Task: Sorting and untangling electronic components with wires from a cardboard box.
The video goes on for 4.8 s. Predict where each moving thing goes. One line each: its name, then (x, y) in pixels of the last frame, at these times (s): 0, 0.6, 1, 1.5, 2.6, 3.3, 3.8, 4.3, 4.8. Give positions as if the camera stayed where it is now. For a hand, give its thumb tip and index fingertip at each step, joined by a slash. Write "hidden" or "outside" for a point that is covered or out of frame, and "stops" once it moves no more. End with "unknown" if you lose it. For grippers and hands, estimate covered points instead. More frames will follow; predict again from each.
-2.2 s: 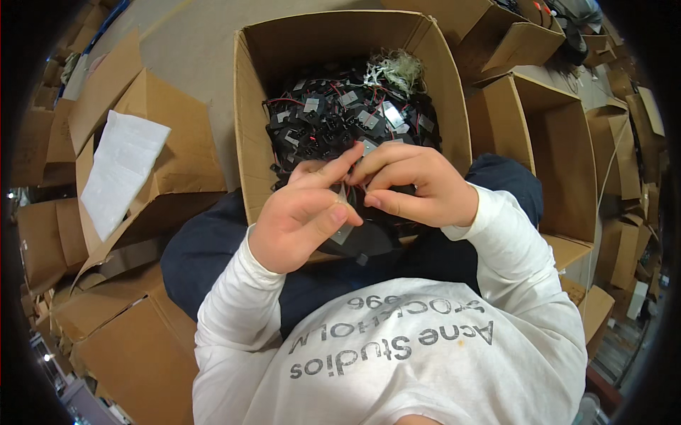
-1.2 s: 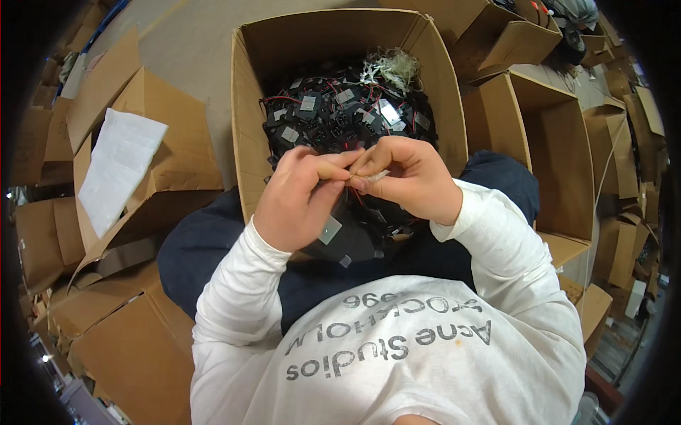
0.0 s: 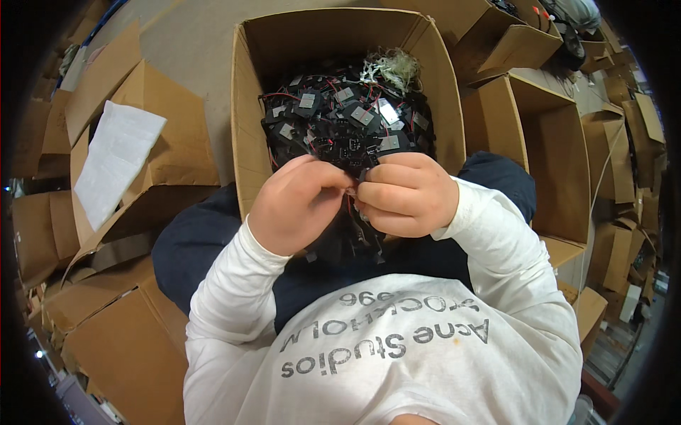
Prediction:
bundle of black wired modules: (349, 221) (357, 218) (349, 185) (328, 205) (355, 212) (353, 205) (352, 199) (353, 205) (354, 219)
clear plastic tie strip: (352, 191) (354, 185) (342, 159) (326, 175) (343, 176) (350, 171) (349, 159) (355, 163) (350, 171)
left hand: (337, 192)/(343, 179) (330, 203)/(334, 191) (315, 188)/(309, 178) (302, 170)/(301, 168) (328, 197)/(340, 190) (337, 177)/(344, 166) (343, 170)/(338, 162) (349, 171)/(352, 158) (339, 170)/(348, 159)
right hand: (370, 205)/(379, 206) (363, 197)/(373, 190) (370, 142)/(395, 141) (344, 195)/(353, 190) (350, 187)/(348, 177) (355, 180)/(363, 174) (361, 167)/(371, 162) (368, 174)/(375, 168) (360, 177)/(367, 175)

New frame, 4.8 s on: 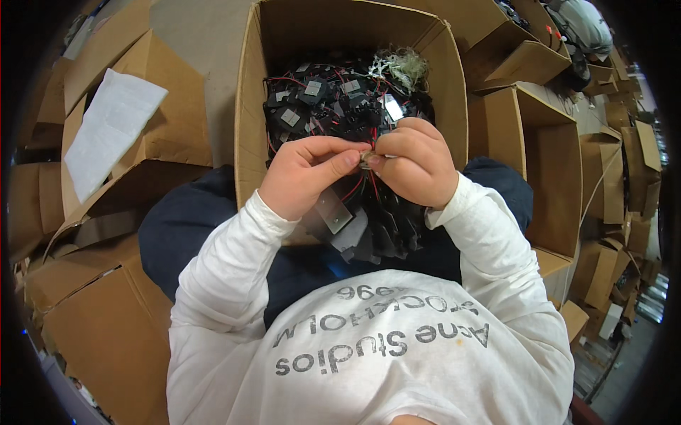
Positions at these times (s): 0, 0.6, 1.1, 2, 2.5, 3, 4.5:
bundle of black wired modules: (364, 207) (363, 177) (362, 164) (545, 120) hidden hidden hidden
bundle of black wired modules: hidden hidden hidden hidden hidden (365, 139) (427, 105)
left hand: (353, 156)/(363, 147) (339, 156)/(352, 160) (342, 157)/(346, 168) (310, 150)/(308, 136) (319, 161)/(317, 149) (334, 136)/(334, 128) (315, 167)/(300, 158)
right hand: (374, 165)/(384, 163) (382, 150)/(401, 143) (351, 168)/(359, 132) (537, 121)/(534, 121) (527, 80)/(524, 71) (422, 86)/(421, 70) (432, 64)/(417, 63)

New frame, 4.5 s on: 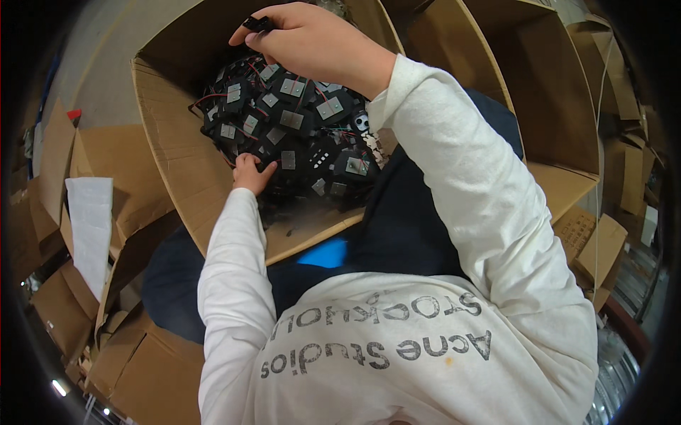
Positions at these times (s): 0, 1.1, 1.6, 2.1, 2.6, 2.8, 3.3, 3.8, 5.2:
bundle of black wired modules: (285, 83) (305, 88) (283, 112) (261, 113) (299, 70) (299, 72) (288, 100) (327, 53) (332, 53)
black module with wires: hidden hidden hidden hidden (287, 114) (279, 120) (163, 95) hidden hidden
left hand: (269, 167)/(253, 163) (243, 154)/(235, 158) (266, 164)/(244, 171) (230, 112)/(222, 88) (286, 141)/(298, 107) (278, 129)/(271, 110) (155, 92)/(163, 85) (265, 89)/(254, 82) (242, 85)/(233, 77)
right hand: (250, 34)/(246, 41) (272, 50)/(277, 43) (234, 60)/(241, 74) (235, 93)/(232, 81) (258, 34)/(263, 22) (266, 26)/(271, 16) (260, 86)/(279, 102) outside outside

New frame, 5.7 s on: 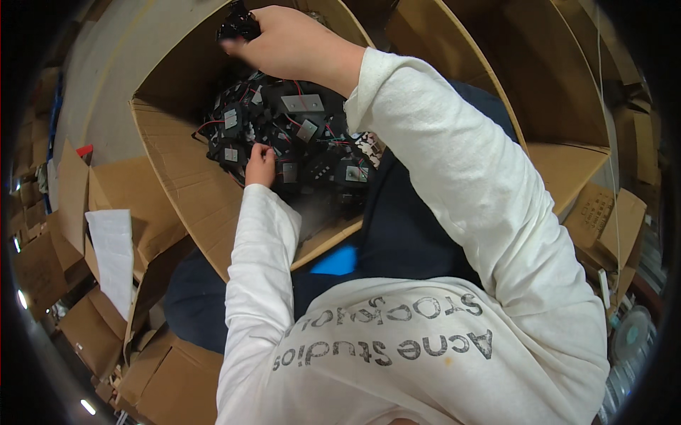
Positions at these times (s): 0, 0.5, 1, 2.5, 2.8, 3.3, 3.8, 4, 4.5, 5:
bundle of black wired modules: (287, 93) (302, 95) (288, 95) (272, 122) (296, 112) (306, 76) (312, 85) (308, 88) (290, 100) (277, 89)
left hand: (277, 151)/(266, 145) (286, 137)/(279, 133) (184, 119)/(176, 117) (219, 128)/(217, 117) (208, 111)/(214, 96) (319, 126)/(324, 113) (303, 156)/(299, 149) (244, 149)/(239, 147) (224, 118)/(225, 110) (307, 110)/(302, 104)
right hand: (226, 49)/(238, 47) (240, 63)/(254, 58) (248, 79)/(247, 64) (244, 106)/(221, 97) (237, 82)/(235, 67) (273, 22)/(269, 15) (274, 33)/(275, 22) (282, 33)/(286, 25) (252, 87)/(245, 75) (260, 57)/(263, 46)

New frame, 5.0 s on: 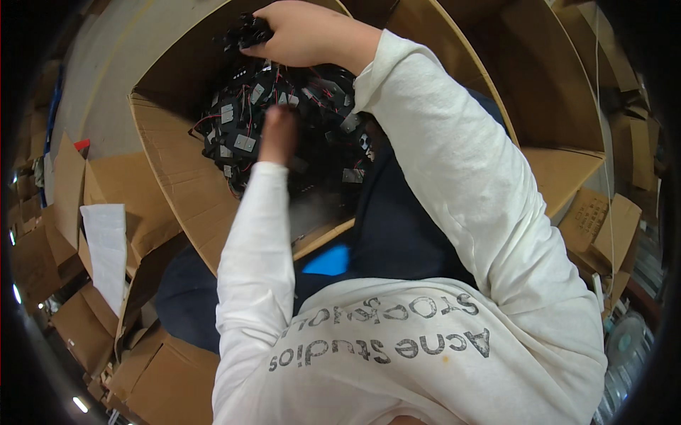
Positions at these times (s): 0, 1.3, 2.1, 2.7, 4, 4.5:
bundle of black wired modules: (287, 83) (291, 141) (305, 68) (332, 72) (295, 131) (294, 51)
left hand: (313, 107)/(308, 101) (289, 163)/(299, 117) (334, 163)/(325, 146) (254, 128)/(261, 115) (254, 110)/(229, 84) (295, 144)/(282, 130)
right hand: (275, 50)/(277, 40) (250, 100)/(256, 100) outside (287, 16)/(290, 13) (231, 86)/(235, 90) outside

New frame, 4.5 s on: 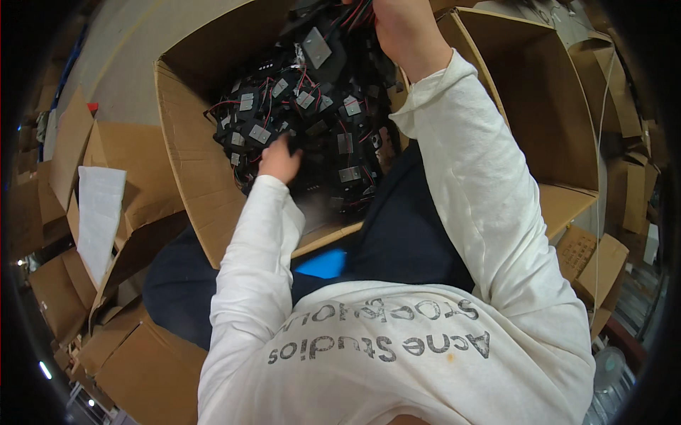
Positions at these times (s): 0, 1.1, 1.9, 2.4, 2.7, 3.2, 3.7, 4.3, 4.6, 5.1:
bundle of black wired modules: (330, 48) (356, 64) (290, 120) (292, 65) (321, 95) (329, 102) (312, 113) (253, 170) (252, 182) (264, 156)
clear plastic tie strip: hidden hidden hidden hidden hidden (294, 56) (178, 144) (205, 182) (214, 174) (214, 167)
left hand: (297, 145)/(285, 130) (305, 134)/(305, 131) (233, 124)/(229, 80) (257, 71)/(262, 44) (294, 67)/(284, 59) (275, 65)/(274, 66) (165, 159)/(182, 156) (208, 186)/(215, 171) (204, 172)/(212, 152) (196, 194)/(194, 193)
right hand: outside outside (259, 131)/(245, 104) (263, 98)/(259, 81) (259, 131)/(250, 102) (263, 116)/(253, 102) (258, 149)/(255, 131) (242, 211)/(217, 192) (254, 196)/(231, 179) (262, 155)/(240, 129)

